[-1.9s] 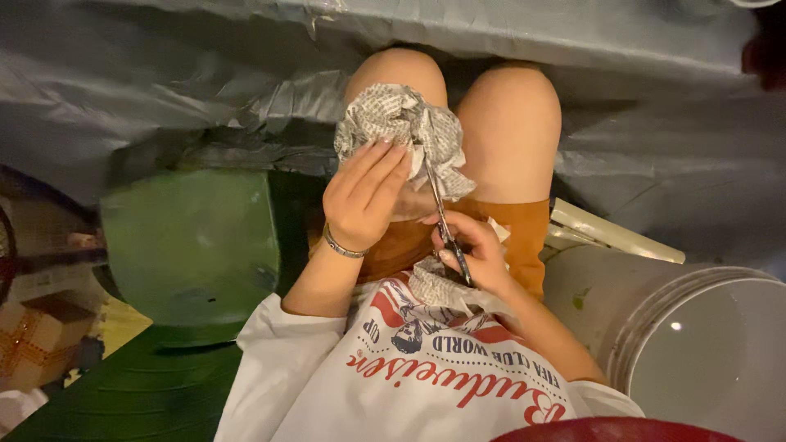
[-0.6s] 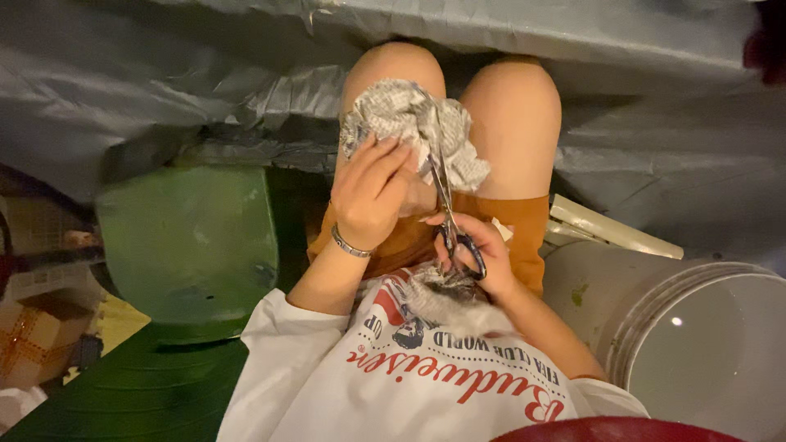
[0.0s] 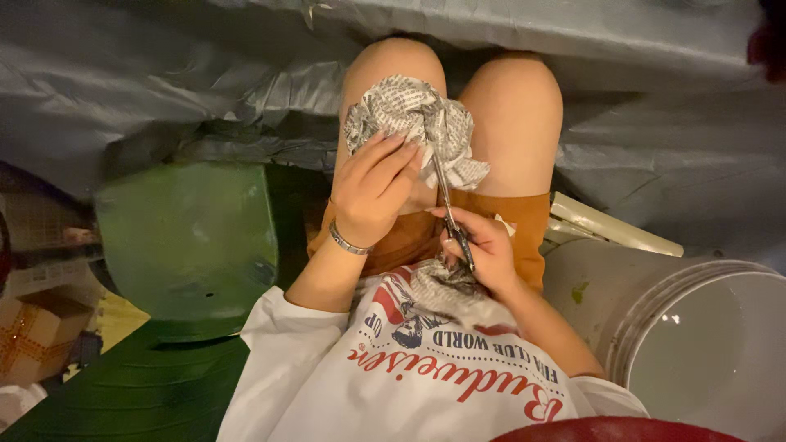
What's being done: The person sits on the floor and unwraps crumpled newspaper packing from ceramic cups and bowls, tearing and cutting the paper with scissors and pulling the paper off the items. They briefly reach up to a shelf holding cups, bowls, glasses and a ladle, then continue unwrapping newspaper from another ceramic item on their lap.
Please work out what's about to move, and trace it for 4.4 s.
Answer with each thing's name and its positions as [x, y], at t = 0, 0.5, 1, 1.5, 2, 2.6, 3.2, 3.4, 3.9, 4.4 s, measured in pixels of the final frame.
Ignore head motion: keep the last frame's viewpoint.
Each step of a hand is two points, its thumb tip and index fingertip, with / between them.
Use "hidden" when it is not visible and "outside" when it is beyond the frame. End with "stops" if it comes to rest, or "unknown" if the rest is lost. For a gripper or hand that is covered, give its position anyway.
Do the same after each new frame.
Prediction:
newspaper-wrapped ceramic item: [407, 124] [411, 128] [410, 127] [414, 129] [371, 125] [390, 139] [514, 184] [518, 149] [542, 163] [540, 139]
black-handled scissors: [448, 216] [452, 214] [450, 213] [449, 213] [447, 223] [383, 186] stops
small crumpled newspaper scrap: [445, 290] [445, 290] [445, 290] [445, 290] [455, 270] [485, 255] stops
left hand: [418, 165]/[416, 157] [421, 173]/[423, 161] [414, 172]/[416, 161] [388, 158]/[396, 148] [291, 105]/[280, 100] [306, 132]/[262, 106] [419, 115]/[407, 65] [447, 124]/[455, 85] [463, 160]/[473, 109] [451, 146]/[448, 103]
right hand: [446, 243]/[437, 213] [453, 245]/[439, 215] [450, 243]/[437, 214] [447, 238]/[438, 211] [435, 254]/[433, 200] [475, 234]/[499, 200] [580, 142]/[579, 126] [594, 115]/[573, 96] [621, 129]/[641, 115] [496, 216]/[500, 179]

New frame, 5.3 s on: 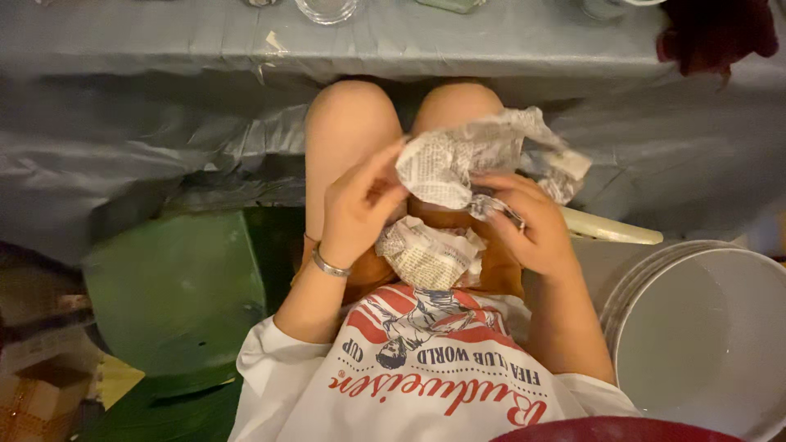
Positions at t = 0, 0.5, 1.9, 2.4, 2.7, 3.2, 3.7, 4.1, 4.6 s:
newspaper-wrapped ceramic item: [479, 160] [478, 192] [448, 217] [443, 228] [442, 232] [435, 230] [381, 137] [373, 140] [413, 156]
black-handled scissors: [349, 214] [349, 214] [349, 214] [349, 214] [349, 214] [349, 214] [349, 214] [385, 229] [383, 232]
left hand: [407, 192]/[396, 133] [436, 225]/[431, 186] [412, 200]/[411, 202] [424, 220]/[427, 204] [430, 234]/[429, 198] [430, 248]/[426, 186] [349, 172]/[306, 135] [346, 180]/[297, 140] [369, 208]/[324, 164]
right hand: [490, 219]/[494, 209] [507, 239]/[508, 228] [468, 228]/[477, 198] [460, 241]/[464, 218] [460, 253]/[468, 220] [464, 251]/[468, 217] [479, 216]/[482, 205] [424, 273]/[412, 240] [404, 236]/[403, 217]

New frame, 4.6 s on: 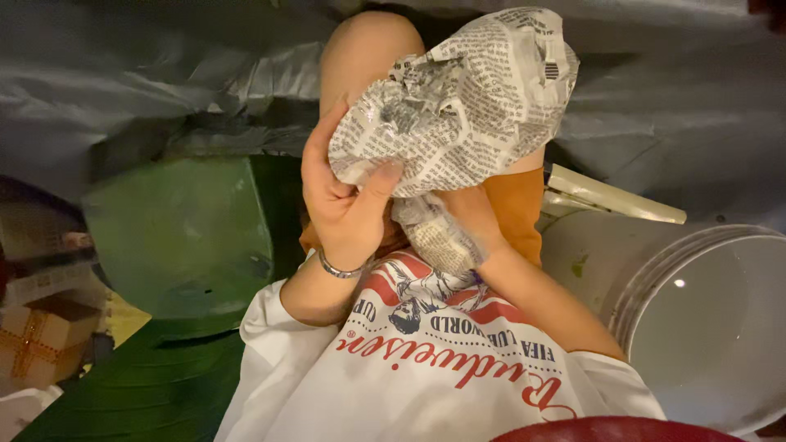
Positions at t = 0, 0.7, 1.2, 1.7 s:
newspaper-wrapped ceramic item: [448, 108] [397, 96] [320, 83] [447, 98]
black-handled scissors: [400, 191] [396, 194] [458, 201] [462, 231]
small crumpled newspaper scrap: [436, 233] [436, 233] [467, 254] [458, 308]
left hand: [393, 166]/[345, 112] [352, 153]/[289, 107] [276, 142]/[196, 124] [399, 157]/[396, 134]
right hand: [420, 197]/[420, 176] [430, 202]/[423, 173] [454, 223]/[475, 181] [454, 269]/[456, 241]

